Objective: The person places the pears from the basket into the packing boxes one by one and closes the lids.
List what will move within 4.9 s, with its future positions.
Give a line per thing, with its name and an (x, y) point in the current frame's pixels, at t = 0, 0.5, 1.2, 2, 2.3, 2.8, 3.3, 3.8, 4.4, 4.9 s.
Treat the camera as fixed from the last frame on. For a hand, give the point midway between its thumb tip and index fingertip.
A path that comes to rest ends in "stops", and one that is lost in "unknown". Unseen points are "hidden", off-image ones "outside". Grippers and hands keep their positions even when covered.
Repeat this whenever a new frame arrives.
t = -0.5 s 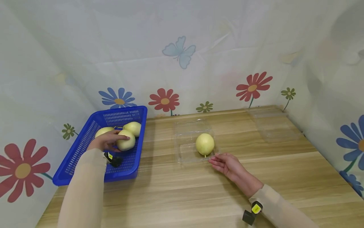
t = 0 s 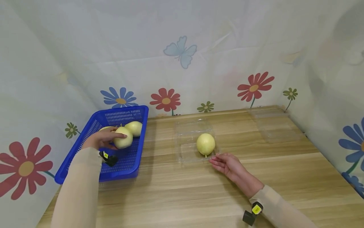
yellow pear: (123, 137) (121, 133) (118, 119) (124, 108) (129, 106) (139, 106) (156, 115) (167, 124) (174, 134) (181, 139)
left hand: (122, 132) (119, 127) (115, 112) (121, 101) (126, 99) (136, 100) (152, 109) (163, 119) (169, 128) (178, 134)

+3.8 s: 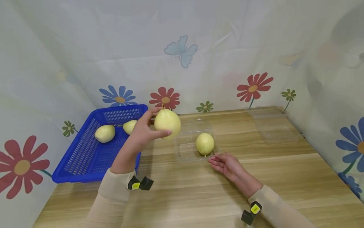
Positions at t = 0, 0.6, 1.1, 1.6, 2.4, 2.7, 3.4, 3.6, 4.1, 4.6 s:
yellow pear: (167, 124) (174, 134) (181, 139) (184, 143) (190, 145) (190, 146) (190, 149) (190, 149) stops
left hand: (163, 119) (169, 128) (178, 134) (184, 137) (188, 140) (189, 141) (190, 145) (191, 148) (189, 142) (183, 143)

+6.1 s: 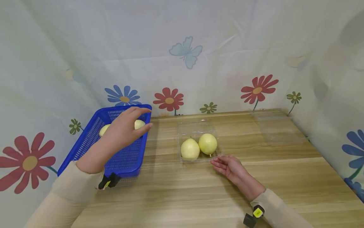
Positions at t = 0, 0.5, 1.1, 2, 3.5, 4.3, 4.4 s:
left hand: (149, 119) (135, 106) (128, 108) (118, 118) (114, 129) stops

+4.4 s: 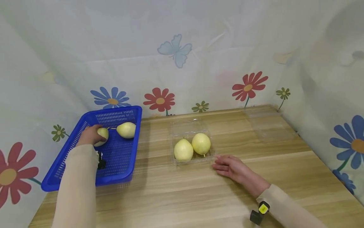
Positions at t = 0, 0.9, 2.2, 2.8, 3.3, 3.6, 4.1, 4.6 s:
left hand: (101, 132) (101, 127) (131, 123) (156, 151) (166, 159) (171, 158) stops
right hand: (212, 156) (216, 153) (222, 140) (213, 127) (206, 126) (203, 126) (202, 125) (202, 122)

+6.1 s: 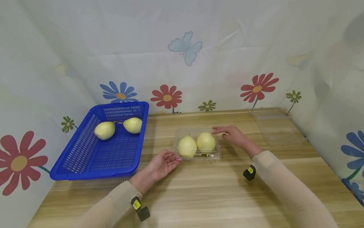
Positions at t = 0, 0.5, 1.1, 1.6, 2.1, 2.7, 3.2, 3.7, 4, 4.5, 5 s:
yellow pear: (187, 147) (187, 147) (187, 147) (187, 147) (187, 147) (187, 147) (187, 147) (187, 147) (185, 145) (175, 135) (163, 125)
yellow pear: (206, 142) (206, 142) (206, 142) (206, 142) (206, 142) (206, 142) (206, 142) (206, 143) (203, 140) (192, 131) (180, 122)
clear plastic clamshell box: (197, 144) (197, 144) (197, 144) (197, 144) (197, 144) (197, 144) (197, 144) (197, 144) (195, 142) (184, 132) (171, 123)
left hand: (171, 151) (175, 152) (176, 154) (175, 152) (175, 153) (175, 153) (175, 153) (176, 154) (177, 161) (180, 163) (178, 166)
right hand: (214, 133) (214, 133) (212, 133) (214, 127) (227, 134) (215, 151) (213, 154) (213, 154) (210, 151) (198, 140) (183, 131)

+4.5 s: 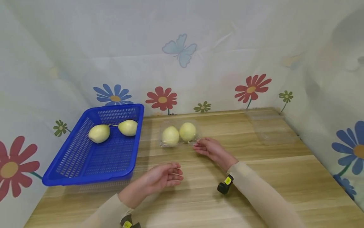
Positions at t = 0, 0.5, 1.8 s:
yellow pear: (171, 136) (158, 127) (153, 125)
yellow pear: (188, 132) (175, 124) (168, 120)
clear plastic clamshell box: (180, 134) (167, 125) (161, 122)
left hand: (176, 165) (173, 167) (176, 173)
right hand: (193, 141) (179, 132) (178, 125)

